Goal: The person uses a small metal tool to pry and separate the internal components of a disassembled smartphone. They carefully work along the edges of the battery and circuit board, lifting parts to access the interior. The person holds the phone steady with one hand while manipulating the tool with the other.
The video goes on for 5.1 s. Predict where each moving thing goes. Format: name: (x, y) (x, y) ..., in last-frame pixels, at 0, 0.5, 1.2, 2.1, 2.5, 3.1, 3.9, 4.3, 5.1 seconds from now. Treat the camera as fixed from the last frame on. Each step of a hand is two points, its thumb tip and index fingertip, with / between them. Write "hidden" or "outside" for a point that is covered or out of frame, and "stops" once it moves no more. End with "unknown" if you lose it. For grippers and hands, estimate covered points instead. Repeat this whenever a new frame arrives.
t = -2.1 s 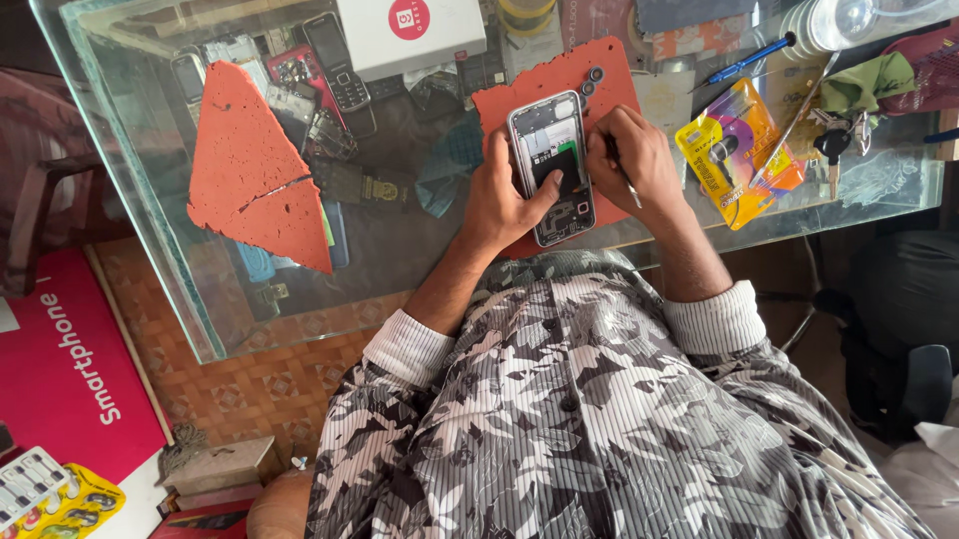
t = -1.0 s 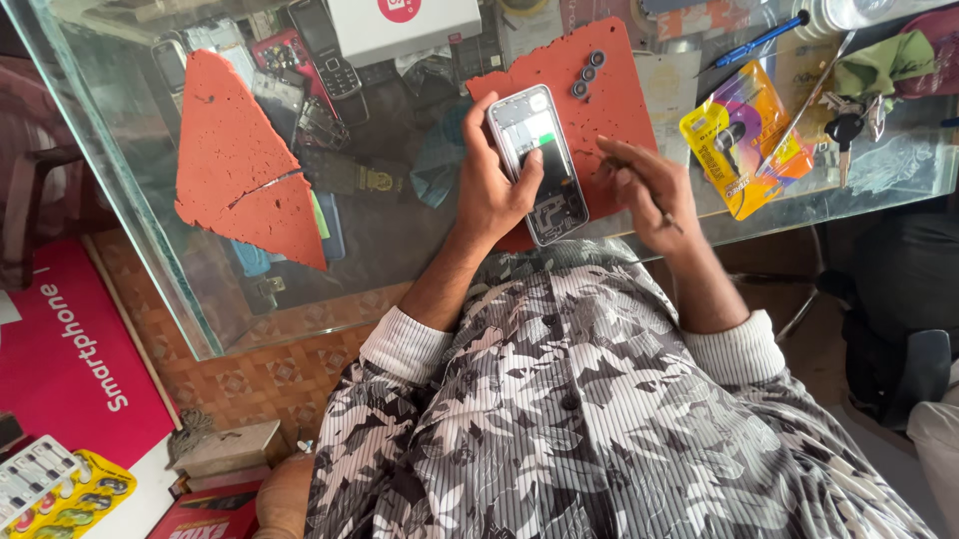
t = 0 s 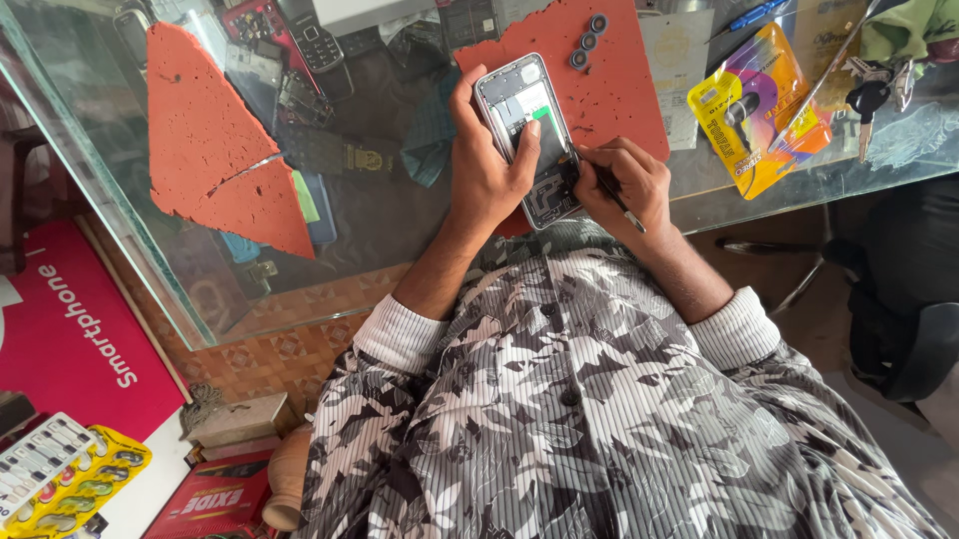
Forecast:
thin black metal pry tool: (610, 190) (605, 184) (605, 184) (607, 189) (611, 188) (616, 185) (617, 186) (621, 185) (630, 134)

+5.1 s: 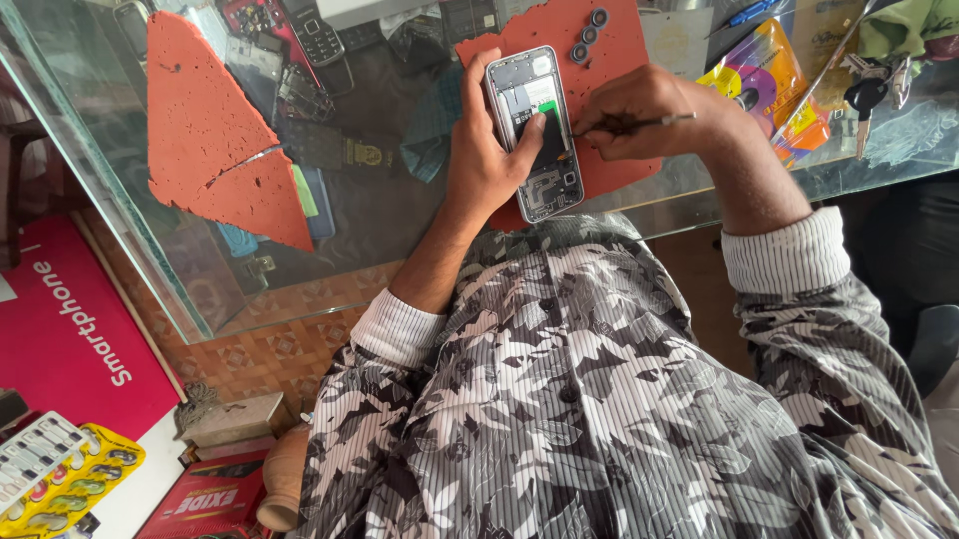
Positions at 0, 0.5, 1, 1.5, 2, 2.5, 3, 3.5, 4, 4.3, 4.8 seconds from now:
thin black metal pry tool: (635, 124) (656, 98) (647, 152) (655, 144) (642, 140) (649, 134) (649, 113) (643, 115) (646, 109) (643, 81) (648, 94)
right hand: (596, 144)/(576, 135) (598, 125)/(588, 121) (613, 139)/(610, 127) (625, 135)/(619, 122) (604, 139)/(612, 127) (611, 128)/(614, 121) (609, 118)/(617, 109) (603, 116)/(614, 107) (605, 111)/(615, 103) (600, 110)/(607, 101) (604, 113)/(615, 101)

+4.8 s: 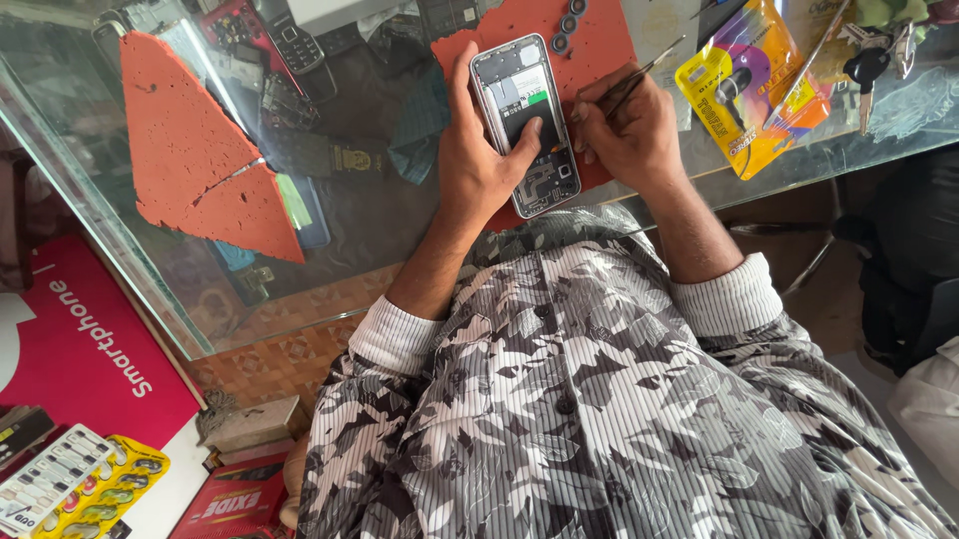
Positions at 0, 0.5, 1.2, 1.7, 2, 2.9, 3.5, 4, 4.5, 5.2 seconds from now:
opened white smartphone: (526, 126) (527, 130) (526, 130) (547, 209) (547, 242) (553, 269) (557, 274) (562, 271) (568, 266) (576, 262)
thin black metal pry tool: (628, 87) (620, 78) (636, 85) (640, 73) (634, 72) (762, 329) (752, 351) (758, 354) (801, 322) (780, 223)
left hand: (535, 122)/(470, 44) (537, 126)/(473, 46) (534, 126)/(470, 47) (557, 228)/(443, 135) (565, 278)/(433, 196) (588, 304)/(482, 281) (582, 304)/(483, 296) (592, 313)/(474, 280) (593, 308)/(482, 235) (597, 305)/(496, 210)
right hand: (584, 108)/(594, 96) (585, 110)/(587, 100) (619, 91)/(626, 82) (604, 87)/(613, 72) (587, 88)/(607, 14) (679, 311)/(729, 295) (662, 337)/(702, 309) (675, 338)/(699, 314) (696, 314)/(710, 286) (698, 263)/(720, 244)

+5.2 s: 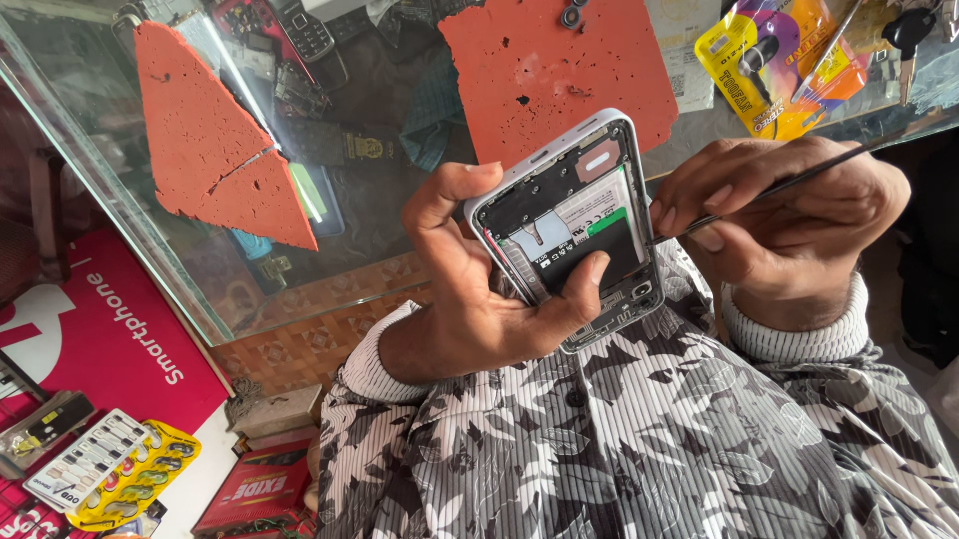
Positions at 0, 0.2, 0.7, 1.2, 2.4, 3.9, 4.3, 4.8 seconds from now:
opened white smartphone: (572, 228) (575, 227) (575, 230) (573, 226) (546, 208) (569, 237) (571, 214) (532, 116)
thin black metal pry tool: (787, 183) (799, 169) (800, 168) (799, 160) (783, 155) (817, 249) (807, 237) (668, 100)
left hand: (597, 274)/(488, 175) (598, 275)/(489, 183) (600, 274)/(489, 174) (599, 269)/(488, 171) (566, 241)/(447, 136) (464, 210)/(565, 242) (580, 282)/(515, 181) (546, 112)/(479, 45)
right hand: (701, 228)/(723, 208) (706, 221)/(732, 203) (720, 227)/(733, 201) (721, 238)/(726, 208) (751, 174)/(775, 137) (702, 218)/(700, 199) (673, 206)/(681, 186) (628, 80)/(614, 67)

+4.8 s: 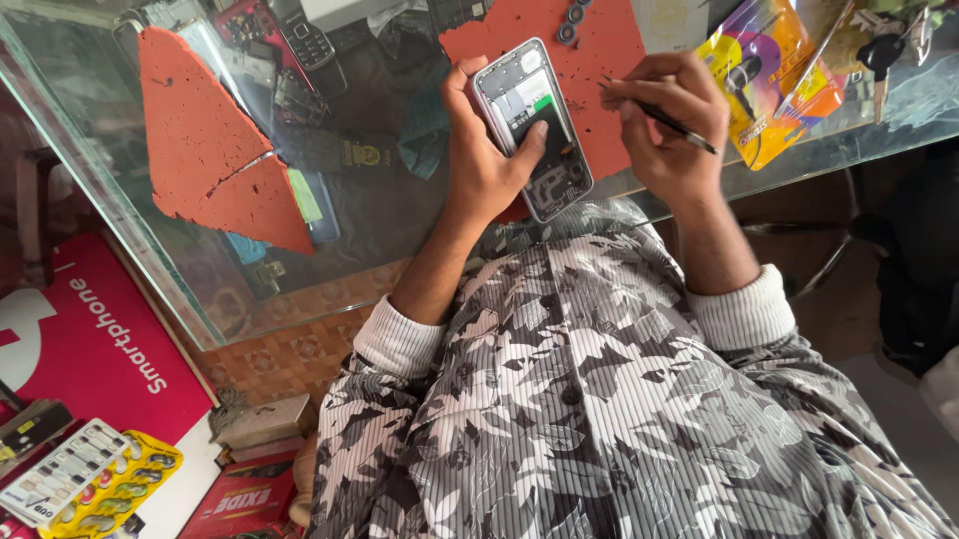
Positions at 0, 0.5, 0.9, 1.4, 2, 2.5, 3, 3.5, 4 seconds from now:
opened white smartphone: (532, 129) (528, 134) (529, 135) (535, 134) (533, 135) (532, 134) (532, 136) (525, 132) (506, 132)
thin black metal pry tool: (662, 117) (647, 103) (639, 120) (595, 150) (590, 153) (590, 155) (589, 153) (575, 145) (559, 145)
left hand: (545, 125)/(482, 59) (522, 109)/(481, 56) (526, 106)/(483, 56) (531, 104)/(488, 53) (529, 107)/(488, 56) (532, 106)/(490, 56) (532, 106)/(490, 56) (524, 102)/(482, 55) (506, 101)/(468, 55)
right hand: (624, 97)/(612, 84) (623, 92)/(621, 74) (618, 100)/(620, 95) (574, 120)/(572, 112) (569, 121)/(570, 115) (568, 125)/(569, 115) (567, 122)/(570, 116) (556, 119)/(558, 110) (529, 114)/(535, 106)

